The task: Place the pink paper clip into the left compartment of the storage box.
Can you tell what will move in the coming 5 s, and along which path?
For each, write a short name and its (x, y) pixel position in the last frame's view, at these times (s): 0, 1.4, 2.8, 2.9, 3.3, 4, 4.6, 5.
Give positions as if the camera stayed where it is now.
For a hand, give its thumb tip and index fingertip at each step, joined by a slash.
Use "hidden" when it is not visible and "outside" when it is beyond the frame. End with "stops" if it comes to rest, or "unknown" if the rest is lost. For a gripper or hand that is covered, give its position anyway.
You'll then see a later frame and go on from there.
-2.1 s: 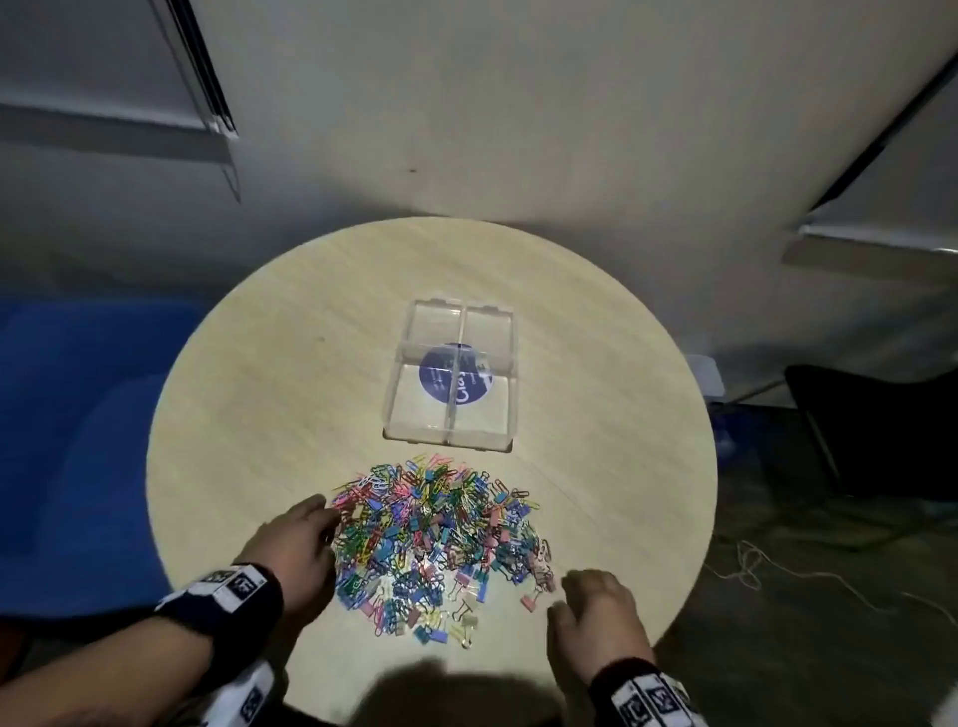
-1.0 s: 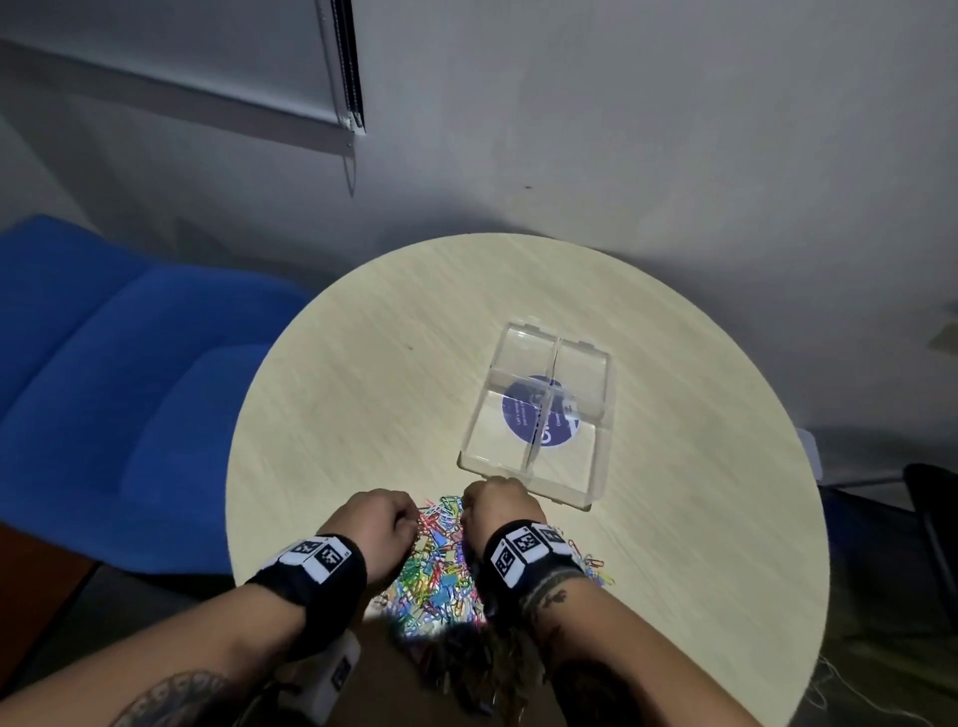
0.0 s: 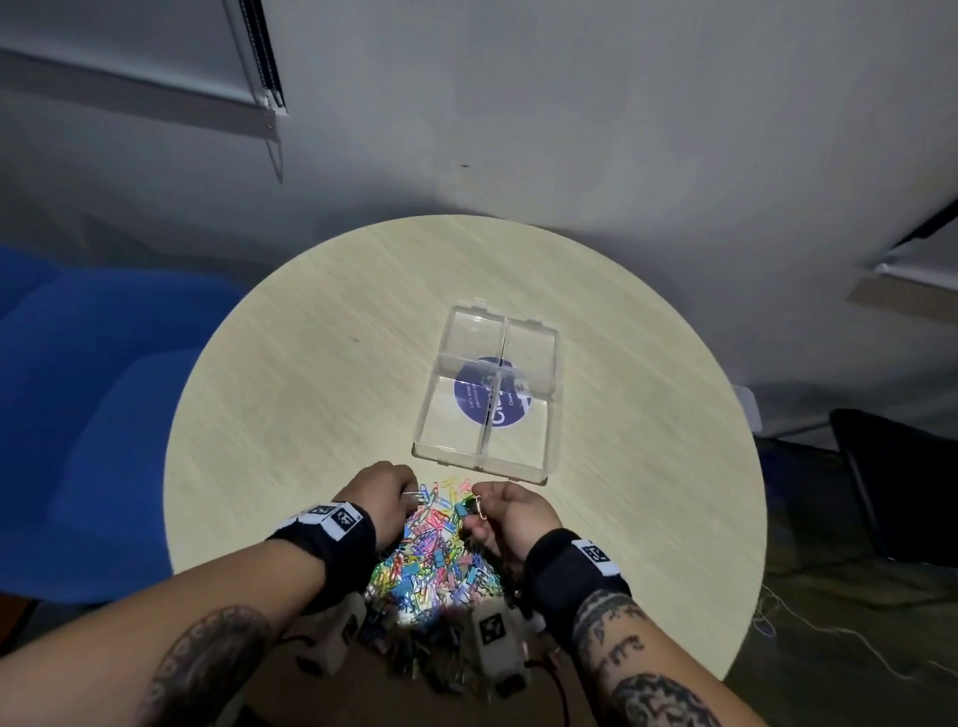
pink paper clip: hidden hidden hidden hidden hidden (480, 403) (446, 383) (446, 383)
small bunch of mixed-color paper clips: (410, 493) (382, 497) hidden hidden (399, 491) (427, 451) (448, 422) (448, 422)
left hand: (411, 494)/(410, 499) (376, 473)/(376, 491) (411, 520)/(411, 513) (404, 522)/(402, 525) (388, 497)/(391, 492) (423, 409)/(437, 404) (424, 423)/(437, 415) (422, 499)/(442, 477)
right hand: (486, 501)/(473, 495) (416, 509)/(408, 523) (452, 508)/(451, 521) (463, 504)/(463, 518) (473, 501)/(471, 507) (483, 410)/(477, 380) (514, 464)/(500, 452) (490, 506)/(470, 498)

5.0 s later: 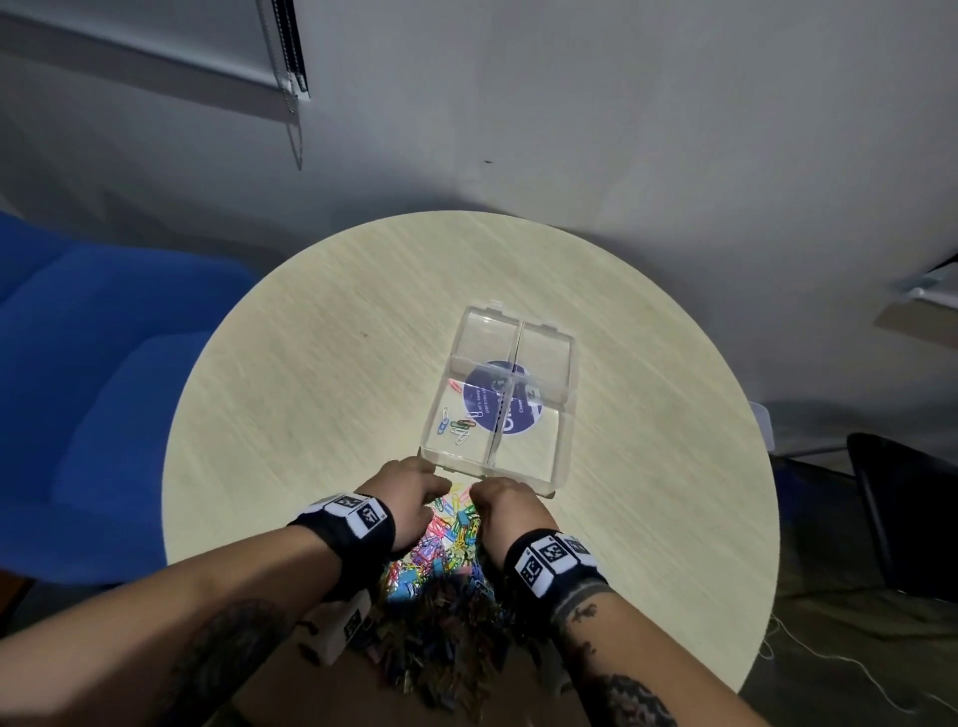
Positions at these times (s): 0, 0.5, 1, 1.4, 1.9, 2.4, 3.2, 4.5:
bunch of pink and red paper clips: hidden hidden (498, 521) hidden hidden hidden (460, 513) (463, 422)
left hand: (425, 505)/(447, 484) (431, 526)/(439, 520) (435, 522)/(435, 515) (443, 534)/(430, 531) (340, 504)/(335, 520) (328, 522)/(331, 531) (353, 520)/(343, 522) (430, 417)/(448, 418)
right hand: (494, 517)/(474, 507) (503, 535)/(489, 530) (498, 534)/(489, 524) (498, 548)/(491, 546) (461, 521)/(459, 535) (388, 513)/(383, 515) (438, 500)/(446, 513) (500, 490)/(490, 487)

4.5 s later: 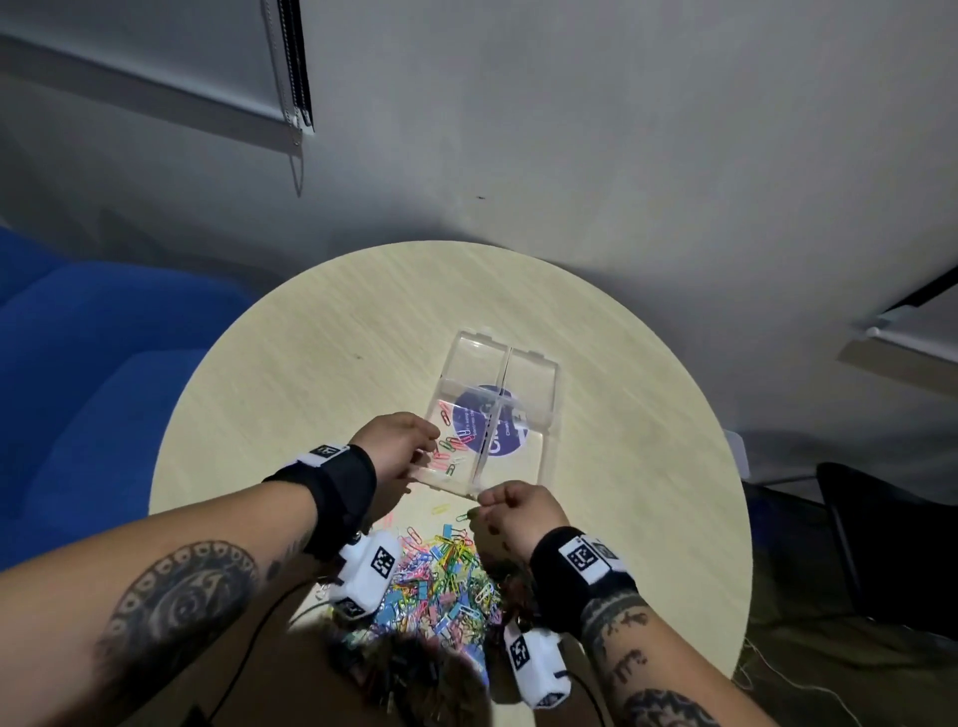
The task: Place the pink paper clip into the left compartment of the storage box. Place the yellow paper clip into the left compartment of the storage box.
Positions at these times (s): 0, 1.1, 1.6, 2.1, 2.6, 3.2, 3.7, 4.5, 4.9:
bunch of pink paper clips: hidden hidden hidden hidden (422, 549) (386, 520) (409, 493) (441, 456) (441, 456)
blue paper clip: hidden hidden hidden hidden (485, 565) (475, 515) (474, 480) (472, 425) (472, 425)
left hand: (422, 438)/(438, 440) (378, 540)/(395, 522) (415, 573)/(428, 557) (410, 566)/(423, 559) (417, 541)/(419, 546) (400, 501)/(400, 508) (425, 432)/(434, 435) (474, 516)/(474, 528) (474, 557)/(466, 542)
right hand: (487, 511)/(478, 507) (446, 537)/(440, 518) (467, 539)/(465, 549) (489, 585)/(483, 577) (495, 568)/(491, 577) (480, 497)/(469, 511) (467, 428)/(465, 421) (552, 573)/(532, 560) (540, 584)/(519, 566)

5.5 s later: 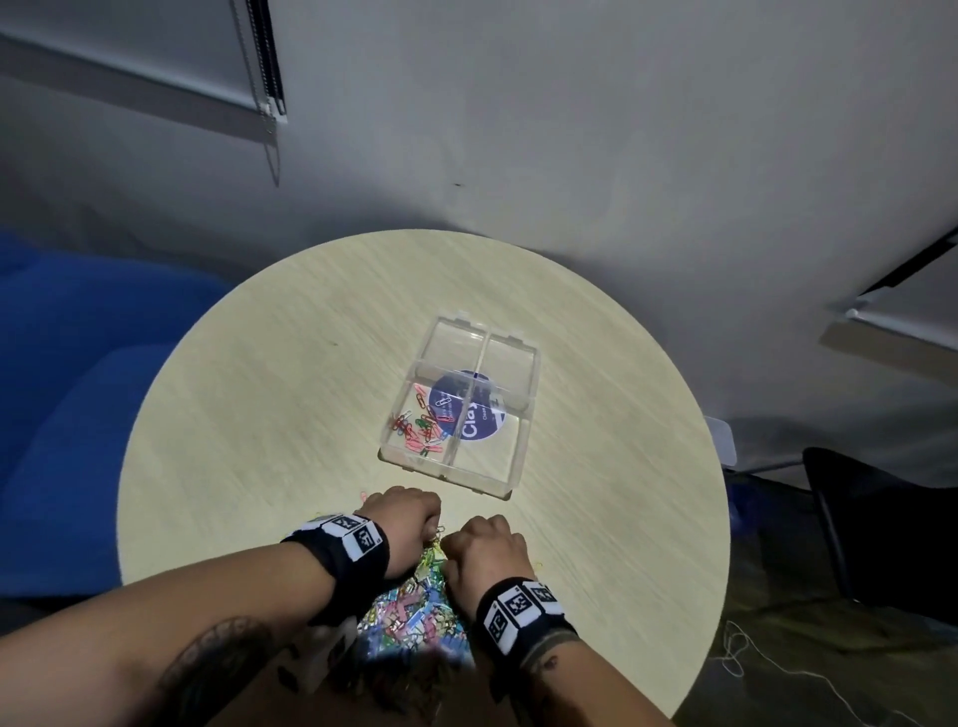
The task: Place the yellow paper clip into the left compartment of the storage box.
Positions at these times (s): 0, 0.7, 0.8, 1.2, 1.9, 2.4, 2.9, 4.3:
bunch of yellow paper clips: hidden (355, 532) (346, 532) hidden hidden hidden hidden (417, 430)
left hand: (420, 526)/(429, 533) (345, 520)/(357, 531) (343, 518)/(349, 529) (309, 536)/(330, 535) (277, 532)/(296, 536) (281, 530)/(289, 535) (377, 459)/(381, 463) (375, 468)/(391, 458)
right hand: (453, 557)/(453, 550) (415, 556)/(417, 546) (417, 559)/(417, 550) (416, 549)/(413, 558) (374, 533)/(373, 543) (363, 545)/(365, 560) (439, 487)/(430, 485) (478, 481)/(474, 469)

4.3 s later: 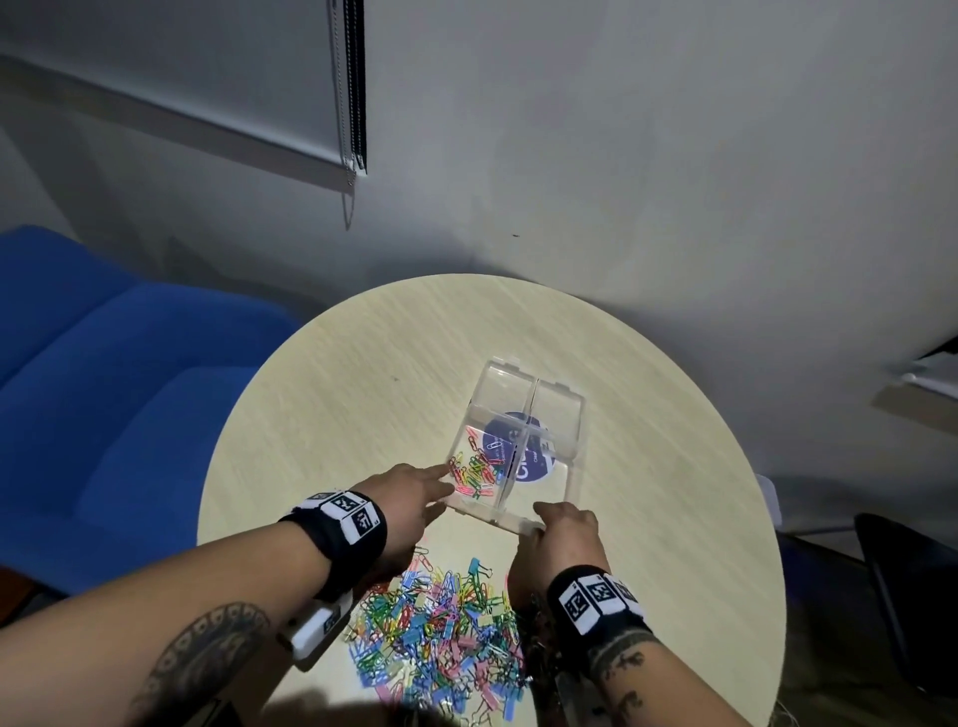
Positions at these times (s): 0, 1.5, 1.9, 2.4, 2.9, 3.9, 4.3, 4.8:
left hand: (437, 503)/(450, 494) (375, 576)/(379, 582) (379, 570)/(374, 575) (355, 583)/(360, 596) (392, 589)/(384, 582) (420, 606)/(403, 607) (436, 591)/(419, 600) (414, 587)/(413, 596)
right hand: (536, 524)/(531, 512) (476, 568)/(466, 575) (423, 597)/(422, 603) (418, 600)/(421, 605) (475, 594)/(452, 593) (482, 580)/(474, 609) (446, 564)/(446, 593) (495, 606)/(501, 626)

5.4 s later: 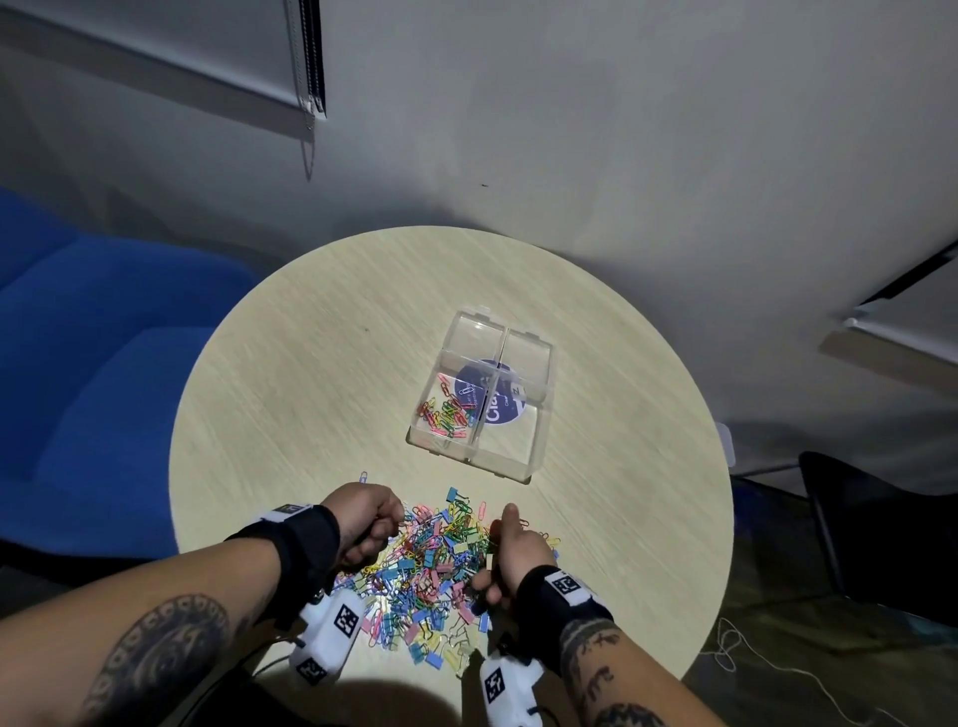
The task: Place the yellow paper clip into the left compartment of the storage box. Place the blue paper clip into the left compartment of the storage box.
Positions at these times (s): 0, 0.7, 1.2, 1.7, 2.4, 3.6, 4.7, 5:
bunch of yellow paper clips: hidden hidden hidden (465, 523) (492, 493) hidden hidden hidden
left hand: (386, 514)/(399, 517) (387, 508)/(403, 519) (389, 497)/(404, 503) (399, 502)/(408, 508) (429, 473)/(437, 479) (429, 385)/(434, 393) (353, 487)/(358, 485) (337, 483)/(349, 483)
right hand: (511, 504)/(485, 553) (485, 510)/(481, 517) (458, 515)/(474, 514) (455, 533)/(468, 535) (504, 476)/(507, 496) (483, 399)/(470, 391) (449, 512)/(435, 503) (446, 502)/(450, 487)

